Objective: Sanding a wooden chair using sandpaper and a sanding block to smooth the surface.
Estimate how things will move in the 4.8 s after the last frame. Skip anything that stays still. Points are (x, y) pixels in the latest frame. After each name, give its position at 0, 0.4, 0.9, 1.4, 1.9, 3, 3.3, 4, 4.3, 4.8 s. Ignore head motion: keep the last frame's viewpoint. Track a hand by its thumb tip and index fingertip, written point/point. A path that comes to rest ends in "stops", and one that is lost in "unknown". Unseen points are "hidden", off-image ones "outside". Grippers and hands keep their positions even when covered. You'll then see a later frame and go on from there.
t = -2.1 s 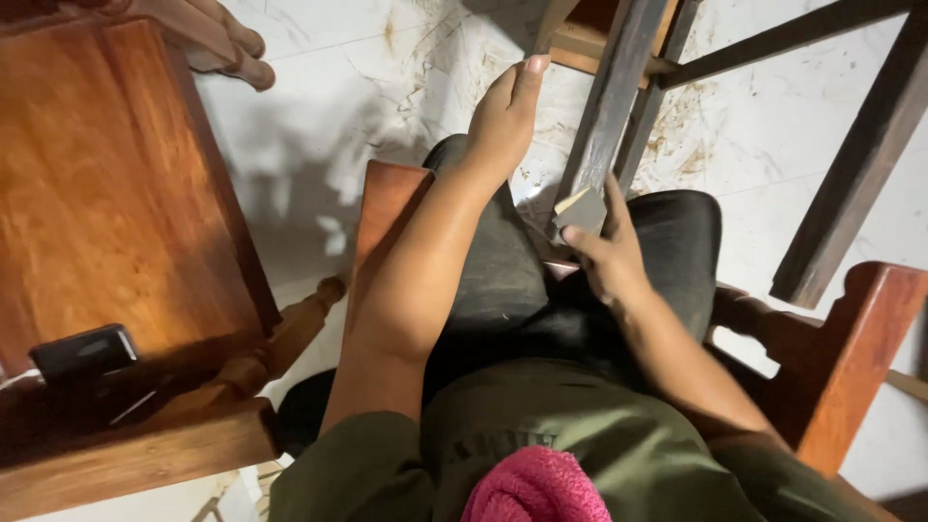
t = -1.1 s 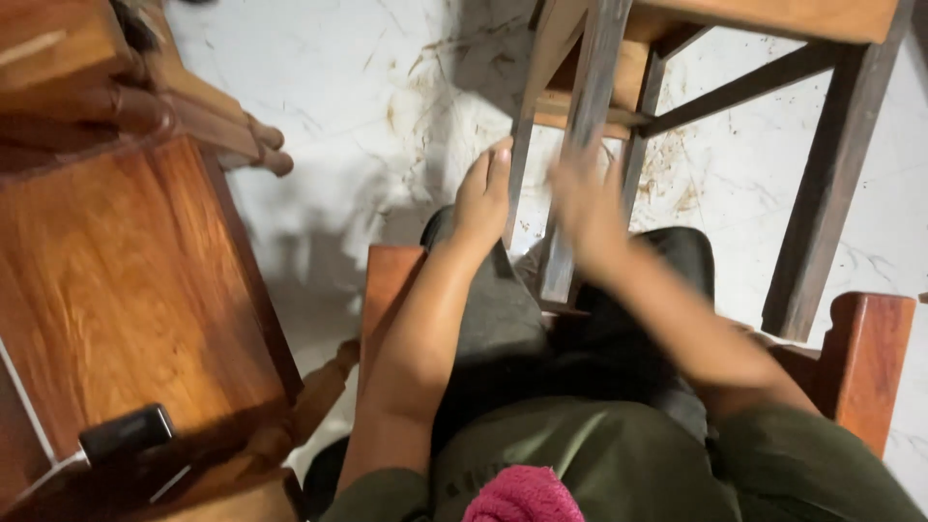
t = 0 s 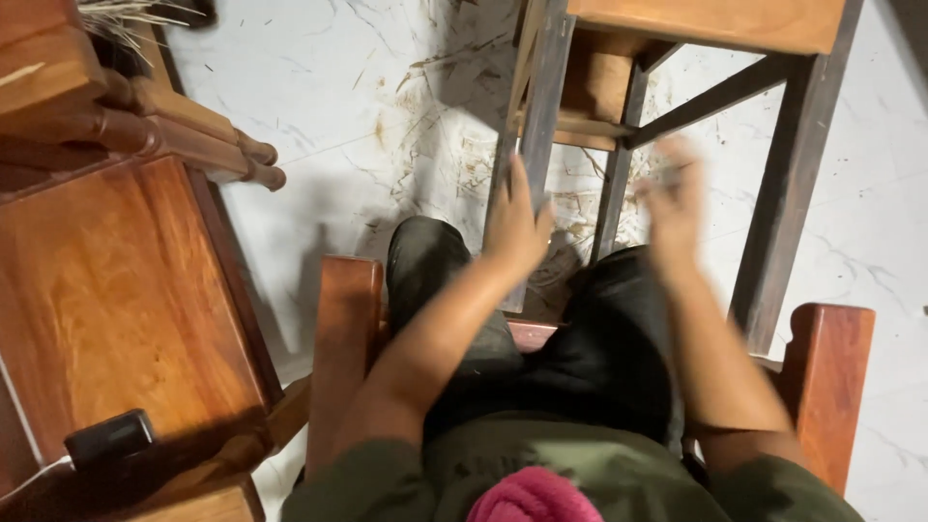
wooden chair with dark legs: (660, 101) (653, 106) (671, 78) (653, 88) (651, 97) (668, 110) (670, 110) (664, 110) (665, 120) (651, 133)
folded gray sandpaper: hidden (543, 176) (551, 110) hidden hidden hidden (547, 158) hidden hidden hidden
left hand: (559, 210)/(516, 153) (564, 155)/(505, 88) (587, 80)/(500, 12) (566, 180)/(492, 127) (571, 198)/(496, 136) (559, 141)/(535, 60) (550, 96)/(528, 66) (564, 129)/(520, 74) (542, 259)/(508, 203) (540, 201)/(515, 144)
right hand: (644, 194)/(655, 156) (765, 142)/(835, 102) (770, 135)/(820, 110) (767, 135)/(818, 107) (769, 138)/(821, 106) (773, 136)/(844, 100) (777, 137)/(840, 103) (771, 140)/(831, 108) stops

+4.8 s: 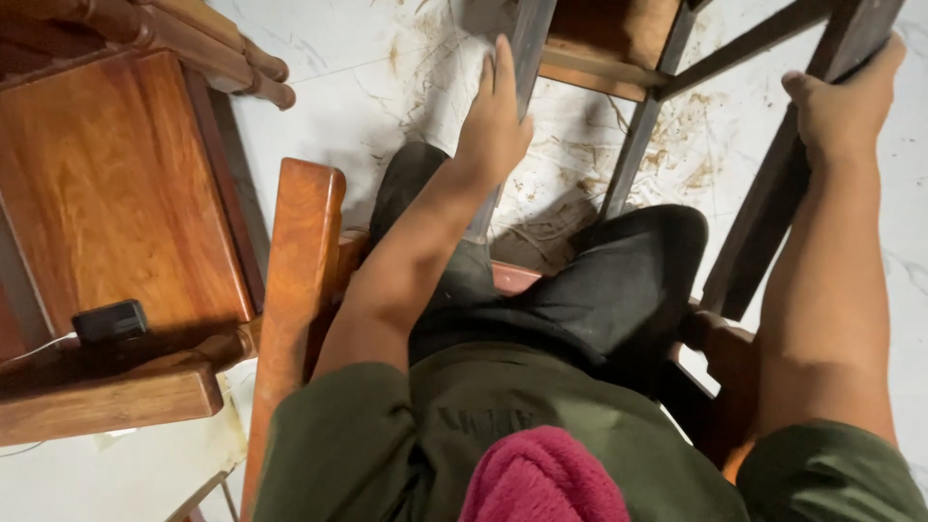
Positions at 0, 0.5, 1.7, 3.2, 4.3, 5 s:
wooden chair with dark legs: (660, 58) (660, 58) (672, 33) (602, 15) outside (623, 4)
folded gray sandpaper: hidden hidden (468, 220) hidden (616, 153) (712, 57)
left hand: (521, 123)/(498, 50) (506, 111)/(510, 33) (493, 188)/(466, 125) (410, 118)/(376, 47) (629, 101)/(632, 57) (599, 253)/(579, 178)
right hand: (792, 75)/(865, 41) (801, 71)/(852, 44) (768, 175)/(851, 114) (610, 215)/(633, 196) (616, 182)/(672, 137) (700, 78)/(724, 74)

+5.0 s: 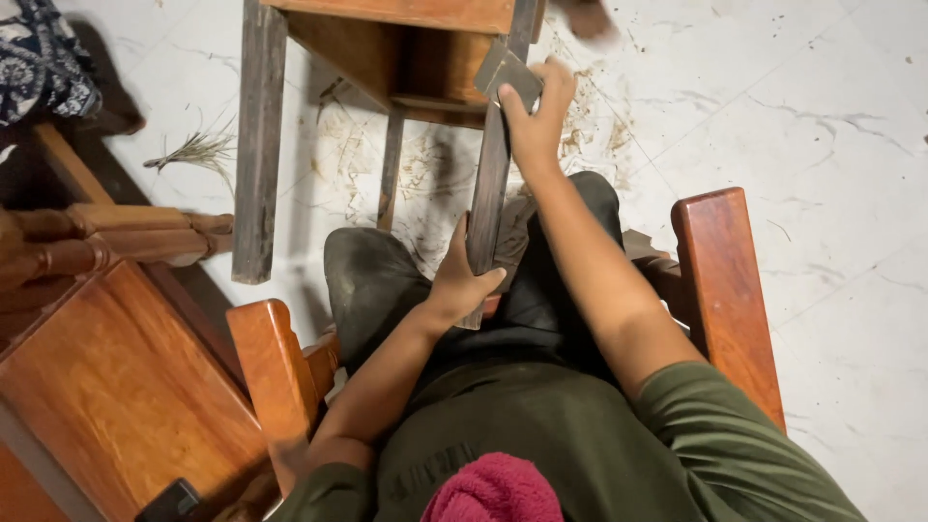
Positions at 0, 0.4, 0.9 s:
wooden chair with dark legs: (413, 80) (396, 77) (380, 91)
folded gray sandpaper: (508, 77) (493, 126) (494, 83)
left hand: (504, 268)/(463, 213) (503, 263)/(467, 213) (495, 288)/(463, 256)
right hand: (507, 97)/(526, 83) (493, 143)/(516, 115) (503, 96)/(526, 83)

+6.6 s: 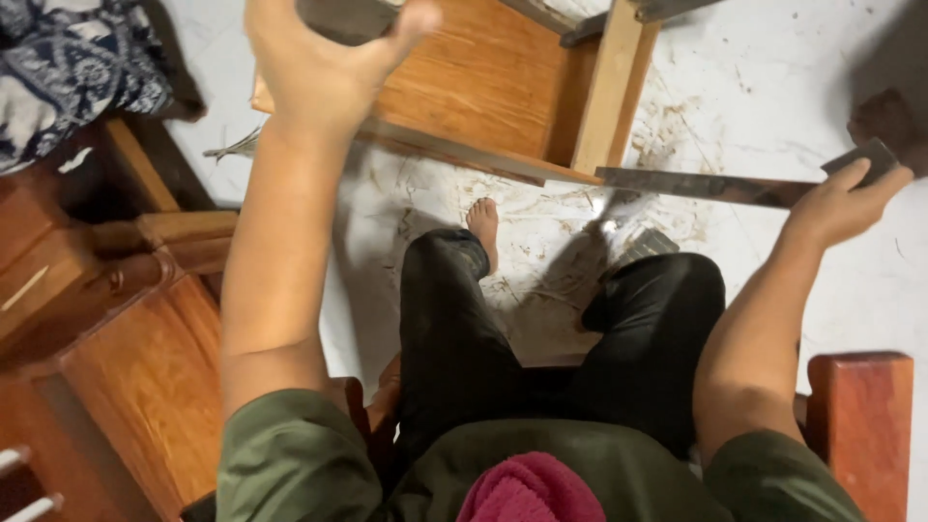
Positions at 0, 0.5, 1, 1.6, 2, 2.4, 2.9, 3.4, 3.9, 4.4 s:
wooden chair with dark legs: (486, 80) (450, 111) (445, 160) (440, 184) (431, 188) (425, 194) (435, 174) (443, 153) (448, 155) (507, 139)
folded gray sandpaper: (861, 162) (876, 116) (863, 47) (782, 72) (723, 91) (682, 109) (779, 67) (617, 133) (612, 149) (713, 102)
right hand: (870, 165)/(904, 159) (893, 101)/(892, 103) (861, 39)/(888, 23) (786, 80)/(785, 80) (734, 80)/(732, 92) (685, 102)/(685, 102) (800, 84)/(776, 83) (637, 132)/(624, 128) (635, 141)/(616, 140) (690, 156)/(685, 99)

